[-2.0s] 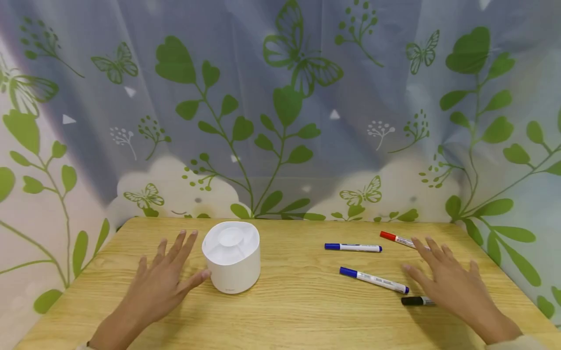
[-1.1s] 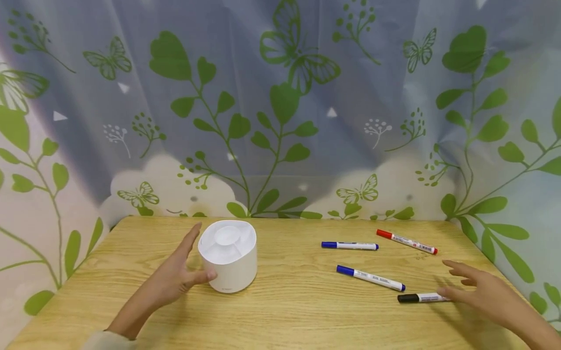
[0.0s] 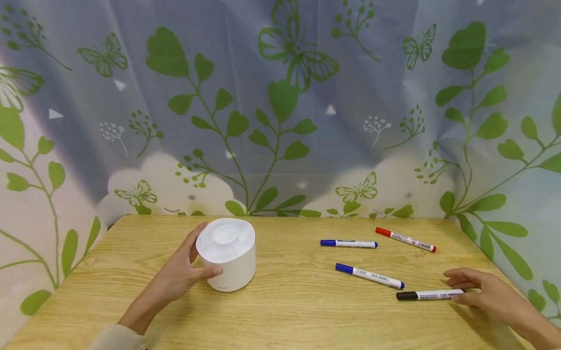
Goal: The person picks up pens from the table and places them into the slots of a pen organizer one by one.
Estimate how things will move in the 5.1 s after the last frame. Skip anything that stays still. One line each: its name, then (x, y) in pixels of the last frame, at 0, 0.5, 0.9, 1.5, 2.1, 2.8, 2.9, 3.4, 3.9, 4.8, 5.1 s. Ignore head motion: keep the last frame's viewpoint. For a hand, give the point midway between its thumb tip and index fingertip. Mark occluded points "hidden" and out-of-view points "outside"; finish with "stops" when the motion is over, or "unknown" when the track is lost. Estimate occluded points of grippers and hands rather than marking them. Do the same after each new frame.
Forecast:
black-capped marker: (430, 295) (430, 295) (429, 294) (431, 291) (419, 275) (377, 256) (372, 253) (348, 242) (311, 237) (251, 231) (240, 240)
right hand: (437, 277) (435, 283) (436, 289) (437, 284) (419, 260) (382, 234) (377, 230) (353, 216) (318, 208) (267, 211) (254, 221)

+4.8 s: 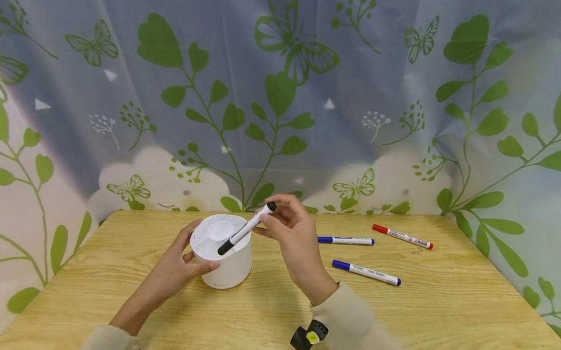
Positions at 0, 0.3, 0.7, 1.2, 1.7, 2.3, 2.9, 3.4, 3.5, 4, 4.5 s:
black-capped marker: (246, 228) (236, 239) (230, 248) (225, 252) (224, 253) (225, 253) (216, 253) stops
right hand: (263, 208) (250, 218) (242, 232) (234, 239) (232, 242) (232, 242) (280, 235) (331, 241) (341, 243) (373, 253) (382, 261)

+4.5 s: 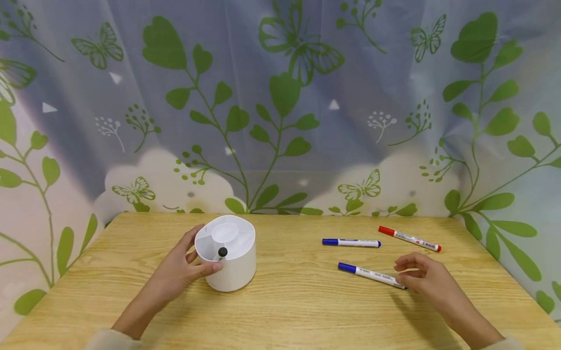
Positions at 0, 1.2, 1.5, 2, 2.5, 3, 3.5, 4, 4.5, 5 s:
blue-capped marker: (373, 275) (372, 275) (372, 275) (372, 276) (372, 269) (368, 262) (370, 256) (359, 253) (343, 246) (316, 240)
right hand: (389, 263) (384, 270) (383, 274) (383, 274) (382, 266) (376, 256) (373, 244) (364, 233) (349, 226) (326, 218)

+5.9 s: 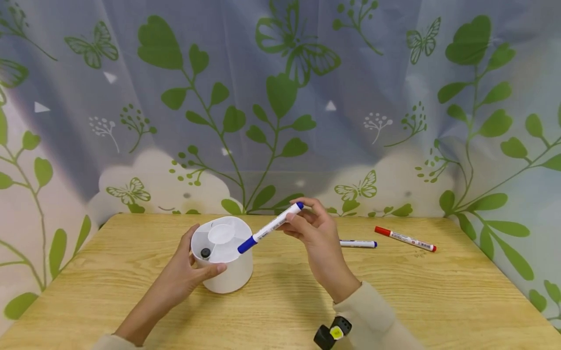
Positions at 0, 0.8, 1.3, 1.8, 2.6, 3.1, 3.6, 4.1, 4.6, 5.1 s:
blue-capped marker: (271, 227) (254, 234) (245, 240) (243, 244) (241, 246) (238, 248) (232, 252) stops
right hand: (289, 208) (269, 210) (256, 217) (252, 223) (250, 228) (248, 233) (265, 230) (292, 228) (328, 227) (351, 228)

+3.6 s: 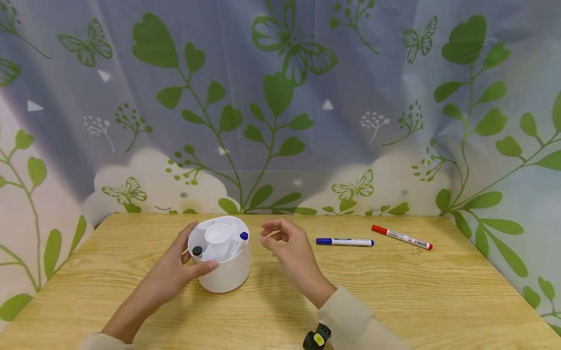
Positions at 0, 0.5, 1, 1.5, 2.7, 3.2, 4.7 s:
blue-capped marker: (345, 242) (345, 242) (345, 242) (345, 242) (345, 242) (336, 247) (334, 246)
right hand: (262, 230) (289, 227) (325, 226) (348, 227) (360, 234) (353, 239) (347, 245)

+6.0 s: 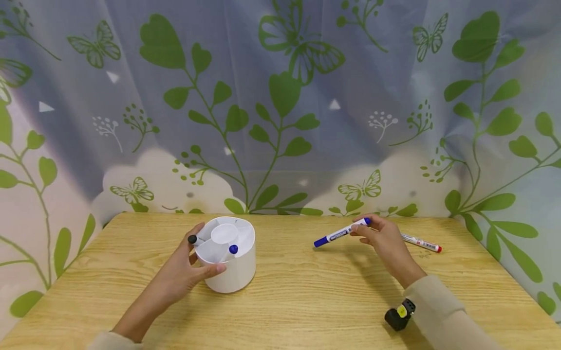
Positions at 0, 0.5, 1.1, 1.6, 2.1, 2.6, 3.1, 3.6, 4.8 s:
blue-capped marker: (342, 232) (334, 229) (319, 227) (297, 223) (276, 221) (261, 230) (249, 241) (244, 244) (238, 251)
right hand: (347, 220) (343, 215) (330, 210) (312, 202) (294, 200) (276, 208) (262, 223) (252, 233) (246, 239)

